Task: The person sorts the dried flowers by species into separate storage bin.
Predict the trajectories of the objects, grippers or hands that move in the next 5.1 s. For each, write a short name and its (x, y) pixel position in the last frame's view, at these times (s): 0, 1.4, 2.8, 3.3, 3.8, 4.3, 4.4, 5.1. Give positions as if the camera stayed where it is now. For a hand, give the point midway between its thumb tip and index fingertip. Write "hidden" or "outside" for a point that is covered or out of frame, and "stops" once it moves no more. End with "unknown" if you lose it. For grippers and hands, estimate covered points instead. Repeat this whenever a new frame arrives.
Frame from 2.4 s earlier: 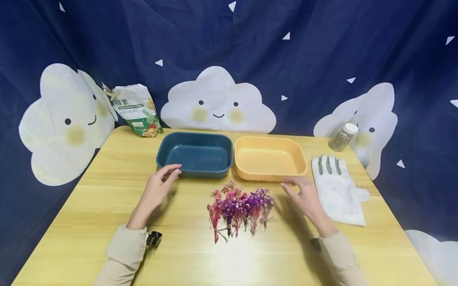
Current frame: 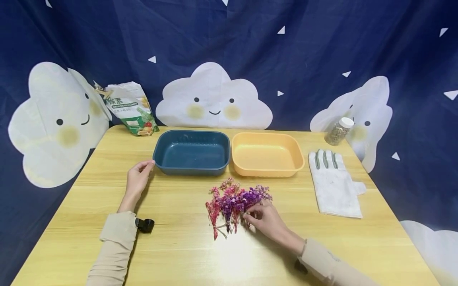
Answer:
dark purple dried flower sprig: (251, 199) (236, 159) (193, 158) stops
right hand: (245, 217) (230, 173) (197, 166) (201, 157) (208, 161) (221, 168) (223, 169) (246, 183)

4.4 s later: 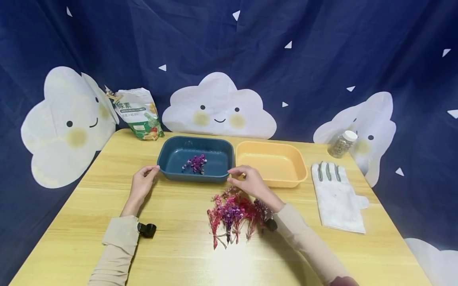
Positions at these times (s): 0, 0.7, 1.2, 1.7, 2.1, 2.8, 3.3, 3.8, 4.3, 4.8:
pale purple dried flower sprig: hidden hidden (263, 208) (263, 208) (263, 210) (262, 207) (262, 206) (266, 202) (267, 192) (264, 179)
right hand: (227, 177) (248, 192) (262, 207) (267, 226) (264, 231) (266, 232) (263, 228) (267, 226) (267, 217) (263, 201)

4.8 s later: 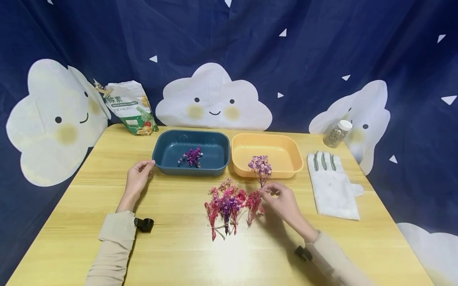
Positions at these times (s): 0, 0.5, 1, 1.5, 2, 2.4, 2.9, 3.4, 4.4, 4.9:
pale purple dried flower sprig: (260, 170) (249, 158) (224, 147) (210, 143) (200, 144) (197, 145) (201, 147) (210, 146) (211, 150) (211, 150)
right hand: (260, 193) (249, 181) (226, 169) (213, 163) (205, 161) (201, 162) (202, 158) (205, 157) (219, 178) (227, 198)

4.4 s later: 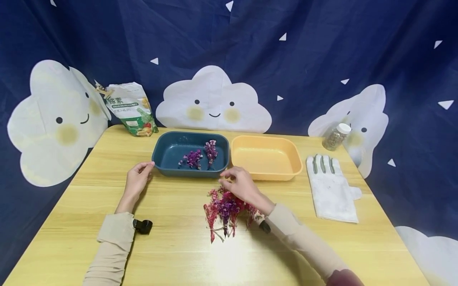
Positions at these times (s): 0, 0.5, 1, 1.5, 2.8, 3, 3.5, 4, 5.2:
violet dried flower sprig: (225, 211) (225, 211) (225, 211) (225, 210) (228, 204) (230, 202) (228, 202) (231, 199) (227, 203)
right hand: (219, 180) (226, 200) (230, 227) (225, 228) (232, 222) (232, 220) (231, 222) (230, 218) (228, 222)

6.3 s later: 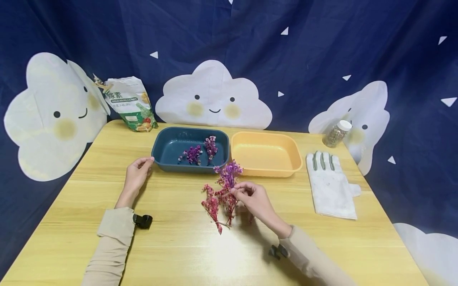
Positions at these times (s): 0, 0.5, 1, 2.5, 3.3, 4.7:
violet dried flower sprig: (230, 175) (225, 163) (219, 157) (201, 146) (200, 152) (202, 153)
left hand: (151, 159) (151, 159) (151, 159) (151, 159) (151, 159) (162, 165)
right hand: (231, 193) (226, 181) (219, 173) (202, 158) (202, 160) (287, 158)

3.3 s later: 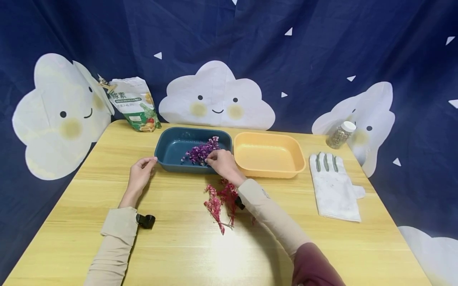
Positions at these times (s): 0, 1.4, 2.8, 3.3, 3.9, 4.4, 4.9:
pink dried flower sprig: (215, 206) (215, 206) (215, 206) (216, 202) (215, 194) (215, 194) (212, 184)
left hand: (154, 159) (165, 165) (217, 227) (211, 217) (206, 210) (205, 208) (199, 200)
right hand: (205, 160) (290, 159) (304, 166) stops

